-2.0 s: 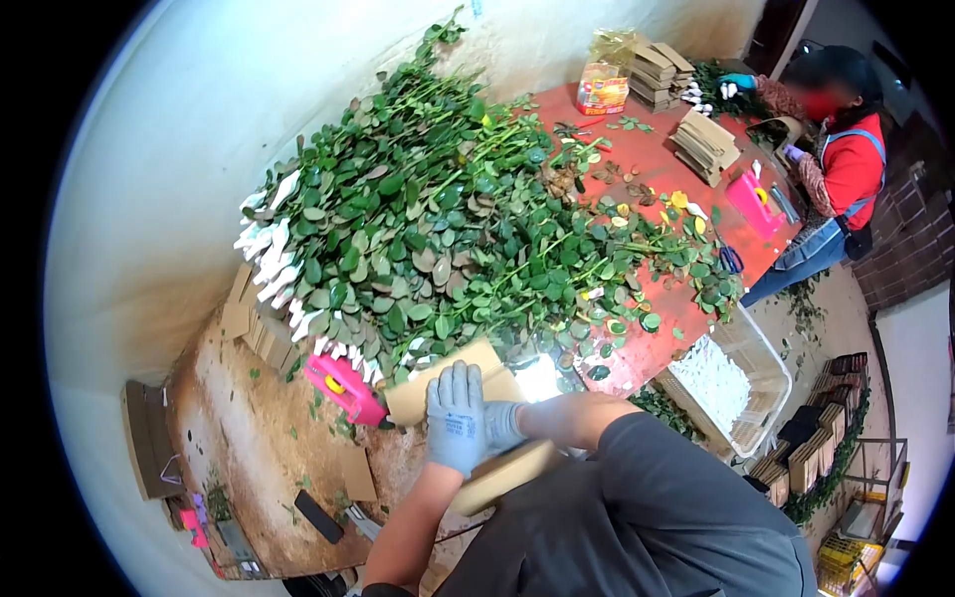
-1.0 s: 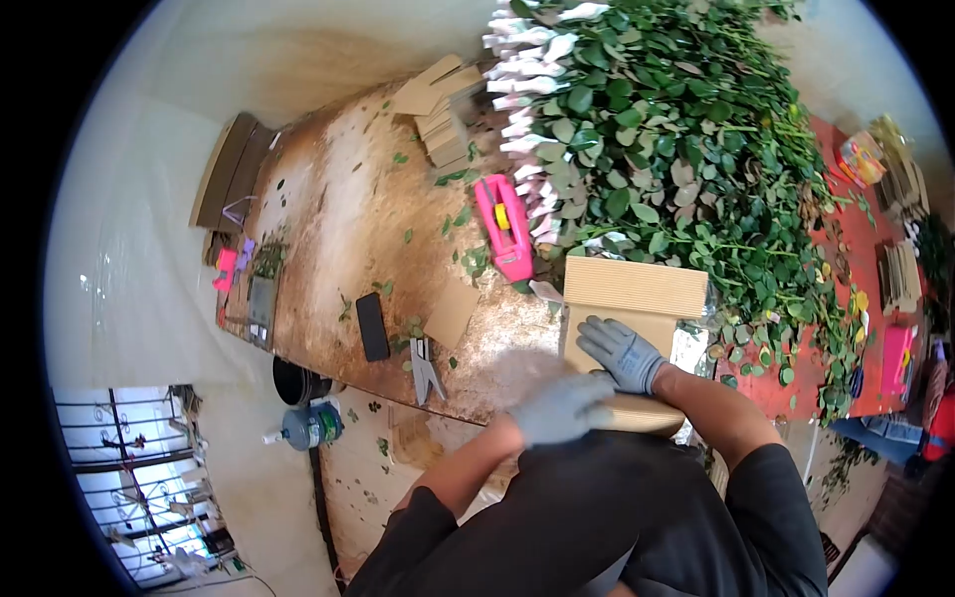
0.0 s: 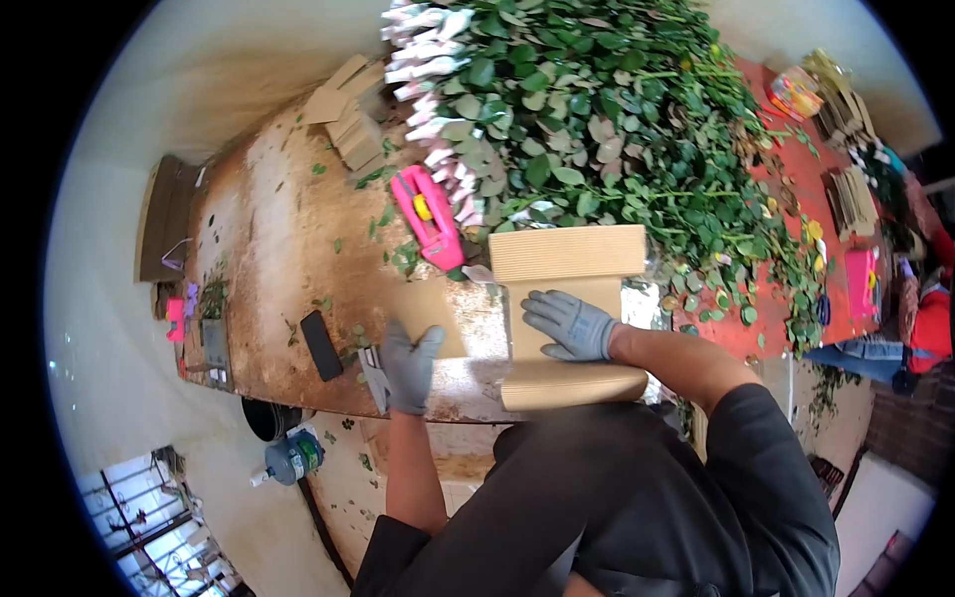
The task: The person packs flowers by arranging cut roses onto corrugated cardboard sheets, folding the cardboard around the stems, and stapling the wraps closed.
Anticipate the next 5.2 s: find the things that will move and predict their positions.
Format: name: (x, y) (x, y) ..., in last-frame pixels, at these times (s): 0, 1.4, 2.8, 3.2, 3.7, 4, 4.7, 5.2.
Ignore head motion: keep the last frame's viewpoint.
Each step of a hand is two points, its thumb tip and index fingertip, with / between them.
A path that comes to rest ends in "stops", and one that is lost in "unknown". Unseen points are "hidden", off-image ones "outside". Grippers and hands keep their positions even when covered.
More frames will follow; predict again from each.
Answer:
small flat cardboard piece: (427, 316) (552, 322) (568, 302) stops
long-stemmed rose: hidden hidden (626, 215) (595, 324) (559, 330) (557, 357) (553, 356) (572, 347)
left hand: (434, 328)/(408, 306) (512, 354)/(521, 338) (525, 355)/(538, 330) (523, 355)/(536, 330) (528, 353)/(532, 345) (526, 361)/(517, 355) (441, 394)/(432, 375) (551, 398)/(554, 366)
right hand: (548, 350)/(529, 315) (555, 313)/(562, 309) (694, 232)/(698, 212) (660, 329)/(653, 321) (558, 331)/(550, 320) (557, 355)/(546, 344) (556, 355)/(544, 343) (555, 335)/(535, 322)

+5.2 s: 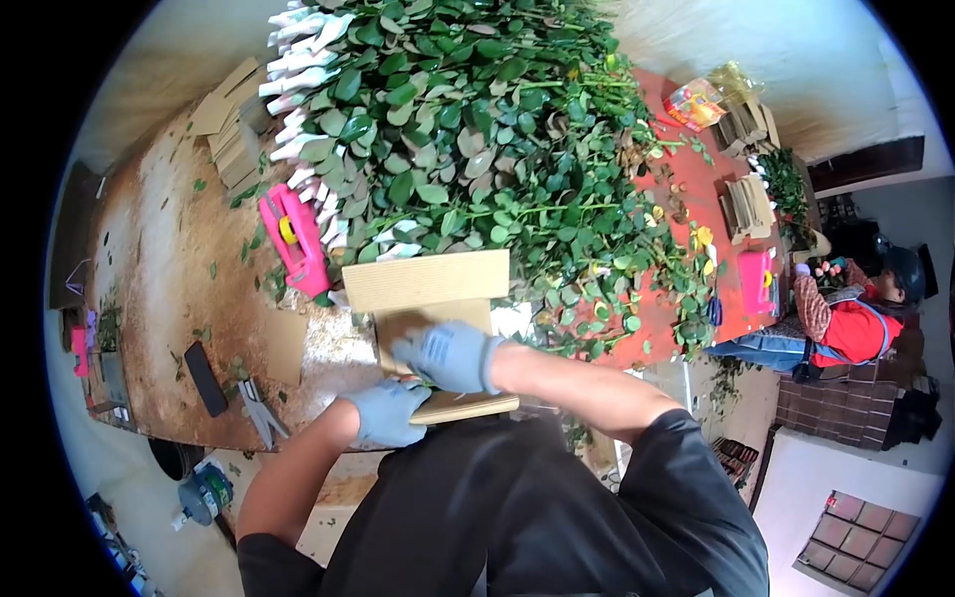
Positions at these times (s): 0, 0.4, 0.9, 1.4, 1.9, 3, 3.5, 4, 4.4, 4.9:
long-stemmed rose: hidden hidden (456, 364) (442, 361) (439, 353) (423, 365) (422, 366) (449, 364) stops
left hand: (423, 427)/(424, 393) (432, 426)/(421, 397) (428, 431)/(421, 400) (427, 432)/(421, 400) (427, 431)/(422, 399) (394, 404)/(387, 368) (426, 444)/(420, 390) stops
right hand: (419, 364)/(398, 351) (505, 224)/(500, 215) (517, 353)/(506, 339) (501, 355)/(497, 352) (443, 355)/(435, 344) (426, 363)/(411, 353) (424, 369)/(409, 360) (486, 358)/(481, 341) (510, 276)/(508, 262) (562, 186)/(551, 160)

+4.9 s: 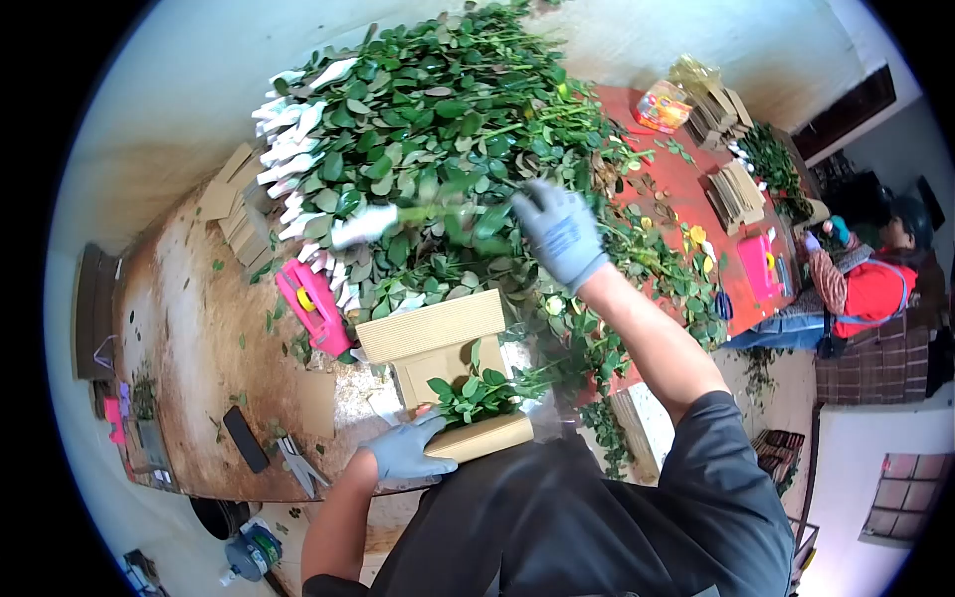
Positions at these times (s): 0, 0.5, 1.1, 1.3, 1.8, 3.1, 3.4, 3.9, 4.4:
long-stemmed rose: (455, 218) (469, 377) (434, 376) (436, 394) (438, 395) (480, 376) stops
long-stemmed rose: hidden hidden hidden hidden hidden hidden (483, 287) (435, 376) (453, 374)
left hand: (454, 468)/(443, 421) (454, 467)/(441, 419) (453, 465)/(440, 419) (452, 464)/(443, 417) (407, 405)/(400, 404) (426, 431)/(431, 415) stops
right hand: (532, 222)/(517, 201) (530, 371)/(524, 360) (443, 384)/(432, 370) (440, 395)/(428, 387) (440, 388)/(423, 377) (448, 284)/(438, 262) (506, 294)/(504, 287) (512, 352)/(502, 341) (501, 376)/(497, 366)

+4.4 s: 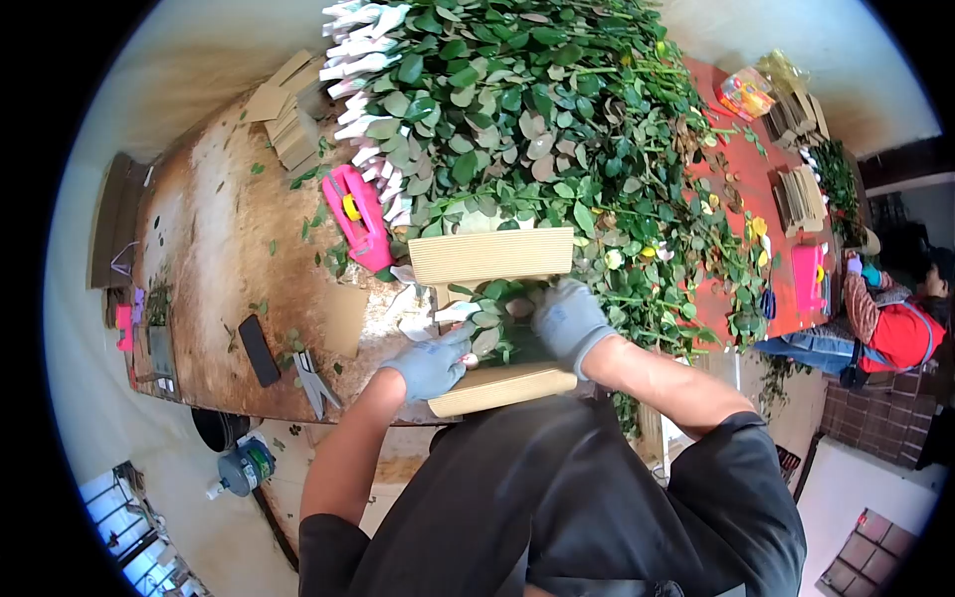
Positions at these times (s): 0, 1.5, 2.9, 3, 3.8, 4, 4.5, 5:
long-stemmed rose: (500, 309) (478, 309) stops
long-stemmed rose: hidden hidden (502, 199) (513, 184) (525, 299) (518, 299) (481, 295) (477, 293)
left hand: (465, 366)/(468, 349) (376, 320)/(372, 317) (458, 359)/(469, 330) (459, 361)/(466, 335) (456, 357)/(466, 333) (462, 361)/(466, 335) (466, 357)/(467, 332) (445, 314)/(447, 291)
right hand: (551, 320)/(548, 309) (481, 297)/(469, 285) (573, 196)/(560, 184) (596, 194)/(584, 177) (616, 307)/(608, 296) (603, 310)/(597, 299) (491, 308)/(488, 287) (494, 300)/(486, 286)

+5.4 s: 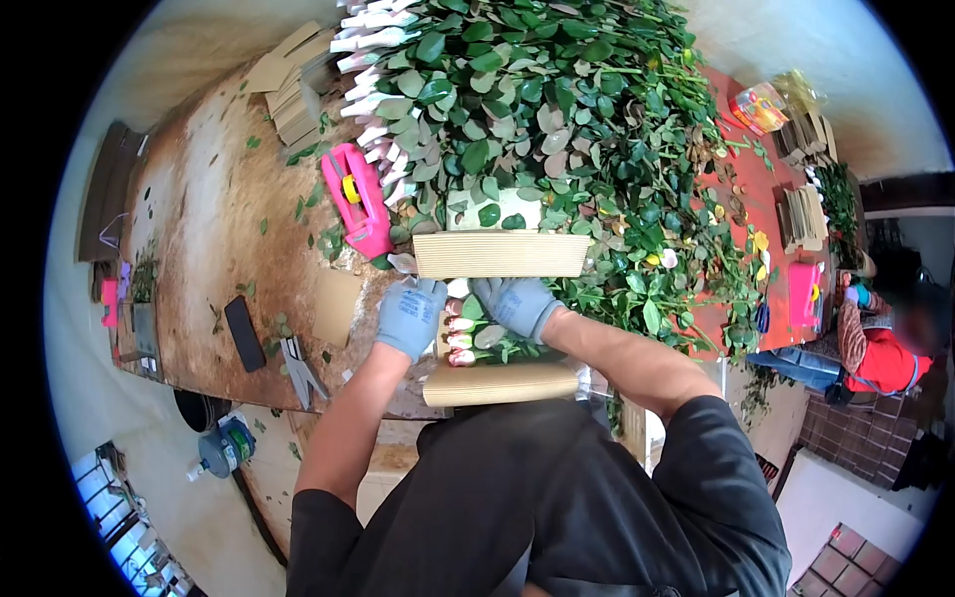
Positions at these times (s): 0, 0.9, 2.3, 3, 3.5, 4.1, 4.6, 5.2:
large corrugated cardboard sheet: hidden hidden hidden hidden hidden hidden (693, 348) (671, 417)
left hand: (429, 304)/(433, 293) (457, 354)/(466, 327) (463, 358)/(466, 326) (468, 336)/(473, 307) (464, 338)/(468, 312) (566, 465)/(571, 456) (566, 481)/(568, 475) (601, 479)/(602, 470)
right hand: (492, 294)/(482, 275) (491, 297)/(472, 272) (495, 293)/(476, 272) (538, 319)/(535, 307) (595, 334)/(599, 319) (624, 429)/(622, 424) (656, 356)/(659, 349) (637, 446)/(634, 434)

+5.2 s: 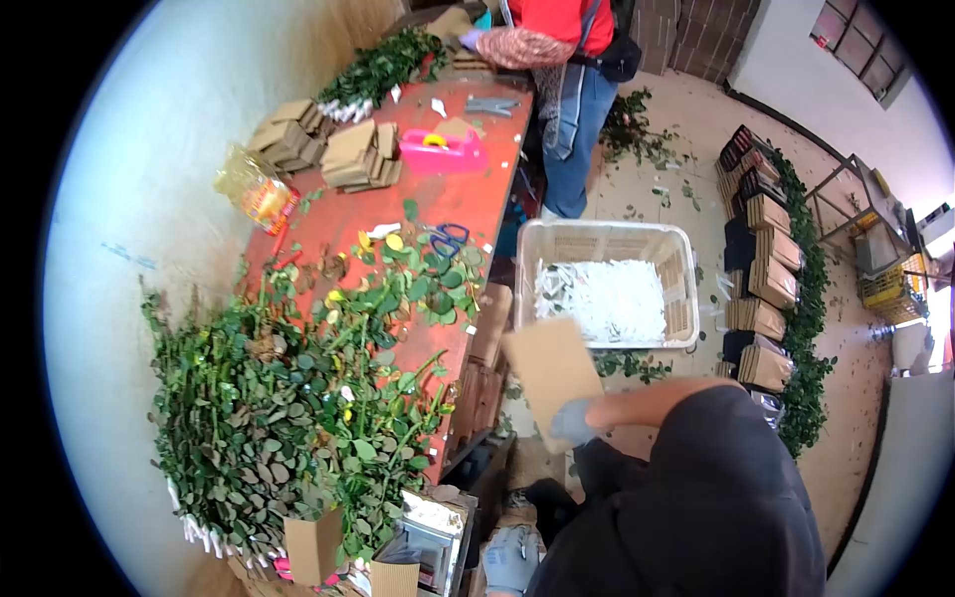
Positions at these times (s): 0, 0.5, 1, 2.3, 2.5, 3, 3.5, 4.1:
large corrugated cardboard sheet: (554, 379) (471, 516) outside (283, 546) (290, 534) (275, 495) (320, 519) (319, 523)
left hand: (530, 536)/(524, 528) (525, 553)/(513, 536) outside (355, 596)/(359, 594) (363, 589)/(369, 588) (380, 573)/(392, 578) (390, 573)/(398, 574) (389, 572)/(395, 574)
right hand: (566, 440)/(556, 434) (423, 484)/(434, 483) (398, 586)/(362, 556) (291, 556)/(295, 545) (295, 548)/(297, 539) (315, 528)/(312, 523) (328, 522)/(331, 510) (351, 563)/(350, 554)

